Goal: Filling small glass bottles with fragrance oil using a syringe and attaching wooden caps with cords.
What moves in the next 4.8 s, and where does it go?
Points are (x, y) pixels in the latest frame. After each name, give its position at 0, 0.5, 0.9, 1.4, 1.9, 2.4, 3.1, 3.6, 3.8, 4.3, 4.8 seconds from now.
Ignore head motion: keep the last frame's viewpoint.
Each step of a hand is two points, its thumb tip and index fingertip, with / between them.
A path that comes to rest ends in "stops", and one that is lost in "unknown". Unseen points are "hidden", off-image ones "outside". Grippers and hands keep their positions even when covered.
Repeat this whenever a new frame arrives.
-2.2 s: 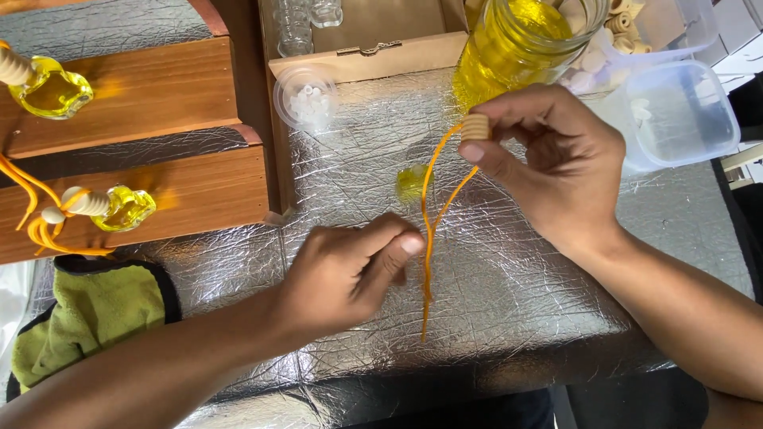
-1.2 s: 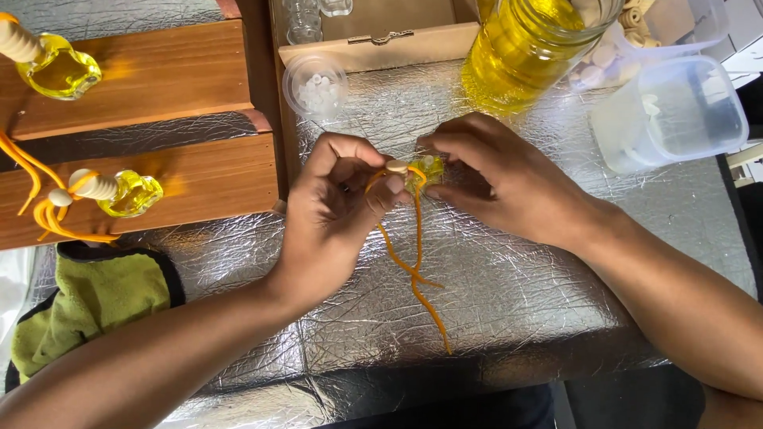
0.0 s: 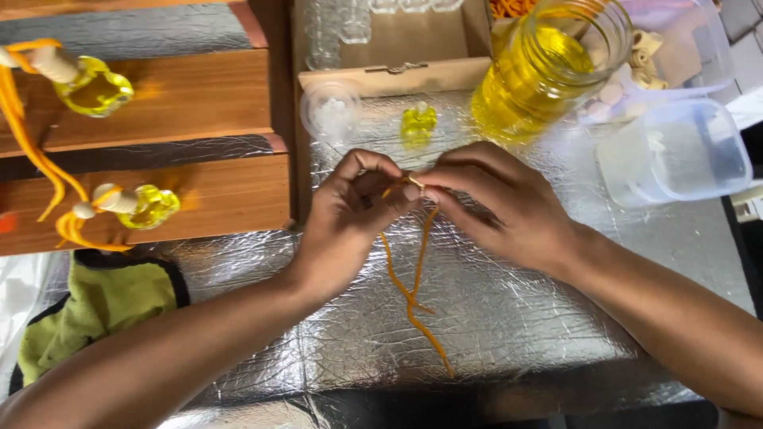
ribbed wooden cap: (412, 182) (418, 198) (428, 195) (464, 156) (492, 116) (435, 180) (432, 182) (437, 175) (436, 177) (423, 217) (427, 231)
orange cord: (412, 276) (412, 288) (412, 282) (444, 253) (455, 243) (437, 256) (431, 265) (434, 265) (433, 264) (438, 267) (437, 285)
left hand: (416, 200)/(402, 181) (392, 169)/(416, 191) (413, 196)/(410, 190) (445, 242)/(439, 233) (449, 264)/(446, 247) (409, 191)/(411, 184) (411, 202)/(411, 196) (405, 204)/(399, 203) (405, 203)/(397, 205) (392, 193)/(410, 195) (414, 228)/(395, 225)
right hand: (430, 204)/(422, 177) (425, 222)/(423, 184) (430, 216)/(428, 181) (467, 181)/(479, 145) (490, 140)/(507, 112) (447, 196)/(441, 169) (443, 192)/(435, 171) (447, 184)/(442, 165) (446, 185)/(441, 166) (435, 228)/(430, 203) (437, 238)/(436, 215)

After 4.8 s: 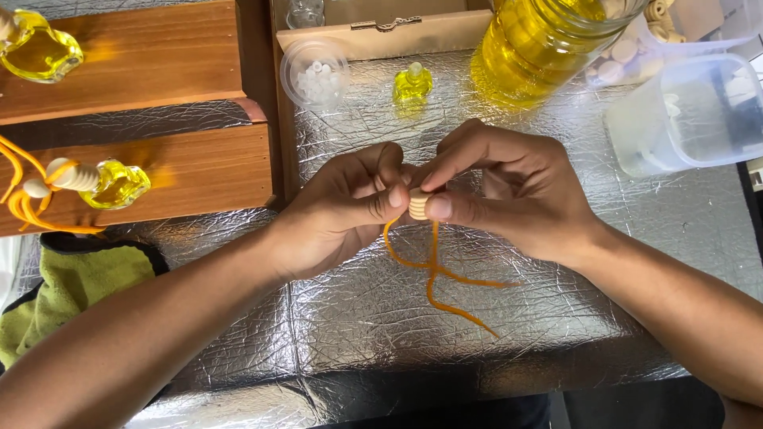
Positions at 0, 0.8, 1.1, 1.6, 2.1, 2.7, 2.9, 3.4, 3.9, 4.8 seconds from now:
ribbed wooden cap: (420, 204) (431, 164) (447, 135) (501, 68) (525, 55) (515, 56) (539, 42) (536, 41) (465, 79) (491, 48)
orange cord: (432, 262) (387, 238) (419, 221) (444, 191) (470, 182) (463, 195) (468, 185) (471, 193) (446, 212) (458, 203)
left hand: (406, 200)/(385, 197) (410, 183)/(437, 188) (431, 218)/(447, 226) (435, 227)/(448, 239) (446, 244)/(466, 264) (455, 261)/(456, 265) (451, 245)/(451, 254) (455, 264)/(466, 255) (455, 281)/(459, 276) (453, 279)/(463, 291)
right hand: (431, 211)/(430, 186) (443, 172)/(434, 142) (457, 145)/(445, 117) (514, 75)/(509, 46) (541, 62)/(534, 33) (533, 63)/(525, 35) (556, 47)/(551, 16) (551, 48)/(547, 14) (481, 89)/(474, 55) (511, 59)/(505, 26)

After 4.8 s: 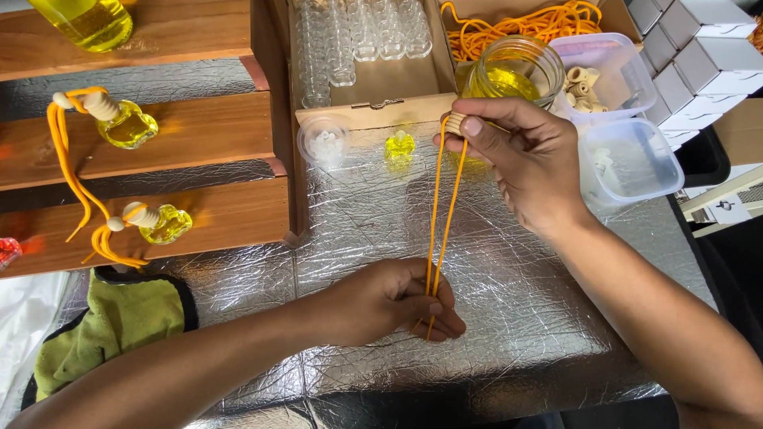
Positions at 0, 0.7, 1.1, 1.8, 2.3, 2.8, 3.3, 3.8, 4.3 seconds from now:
ribbed wooden cap: (455, 123) (416, 213) (399, 205) (392, 204) (394, 213) stops
orange cord: (439, 236) (413, 272) (407, 276) (411, 269) (428, 242) (417, 248) (402, 247) stops
left hand: (440, 303)/(449, 312) (363, 192)/(404, 179) (399, 210)/(411, 190) (396, 216)/(396, 198) (429, 277)/(437, 238) (423, 249)/(419, 217) (405, 233)/(408, 223) (408, 239)/(407, 225) (404, 234)/(405, 225)
right hand: (468, 130)/(462, 109) (427, 217)/(418, 197) (412, 204)/(402, 197) (452, 291)/(472, 285) (449, 265)/(430, 259) (427, 231)/(415, 217) (418, 225)/(418, 200) (414, 226)/(410, 207) (413, 225)/(409, 207)

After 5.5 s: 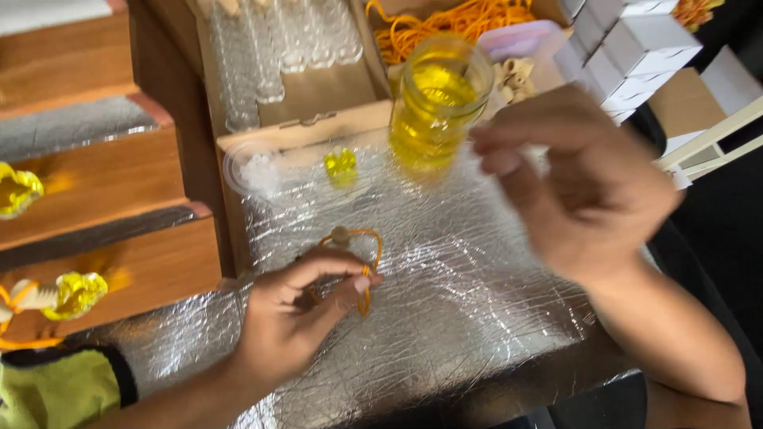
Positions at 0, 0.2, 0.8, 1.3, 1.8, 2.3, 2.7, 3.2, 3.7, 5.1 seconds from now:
orange cord: (370, 272) (383, 255) (382, 256) (383, 258) (381, 261) stops
left hand: (364, 289)/(368, 274) (380, 295)/(389, 287) (385, 294)/(386, 285) (386, 287)/(393, 290) (381, 290)/(388, 286) (383, 286)/(389, 287) (380, 288)/(387, 286) (380, 284)/(388, 282) (379, 285)/(385, 286) (382, 291)/(390, 291)
right hand: (502, 141)/(492, 147) (573, 12)/(569, 10) (540, 56)/(539, 74) (511, 72)/(496, 63) (528, 65)/(521, 61) (569, 68)/(570, 49) (565, 53)/(568, 46) (516, 59)/(506, 62) (509, 57)/(501, 81) (542, 56)/(536, 49)

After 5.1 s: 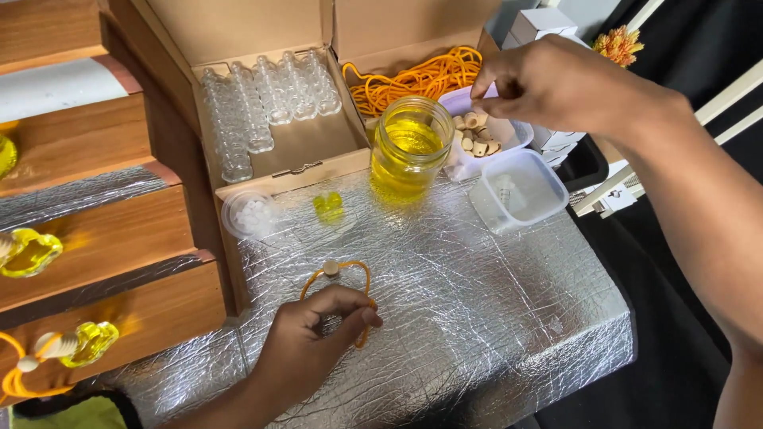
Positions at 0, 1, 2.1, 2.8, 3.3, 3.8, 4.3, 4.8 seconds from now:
orange cord: (367, 293) (340, 276) (334, 280) (337, 286) (337, 293) (326, 308) (329, 311) (338, 307)
small wooden bead: hidden (347, 258) (357, 245) (348, 268) (344, 275) (339, 282) (342, 283) (347, 286)
left hand: (369, 317)/(376, 316) (342, 284)/(347, 282) (331, 284)/(341, 290) (338, 289)/(341, 301) (335, 289)/(342, 296) (336, 291)/(343, 287) (338, 291)/(347, 276) (342, 293)/(349, 287)
right hand: (487, 112)/(483, 105) (356, 264)/(338, 251) (366, 242)/(349, 250) (358, 272)/(341, 264) (354, 279)/(337, 269) (350, 289)/(339, 274) (353, 280)/(350, 275) (352, 275)/(350, 275)

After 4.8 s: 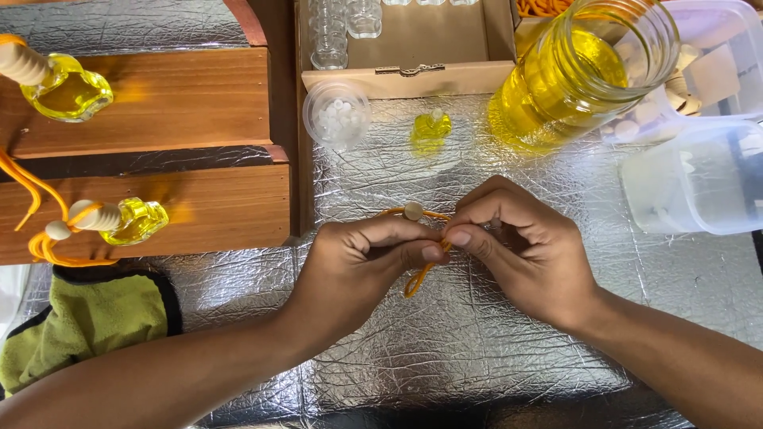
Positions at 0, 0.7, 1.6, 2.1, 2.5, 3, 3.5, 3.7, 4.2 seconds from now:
orange cord: (426, 269) (447, 242) (445, 236) (447, 230) (456, 236) (456, 228) (455, 230) (471, 223) (472, 217)
right hand: (455, 235)/(450, 233) (469, 215)/(472, 221) (481, 210)/(454, 165) (452, 241)/(451, 241) (481, 200)/(477, 204) (450, 245)/(447, 238) (449, 255)/(432, 224) (454, 248)/(448, 238) (495, 202)/(486, 188)

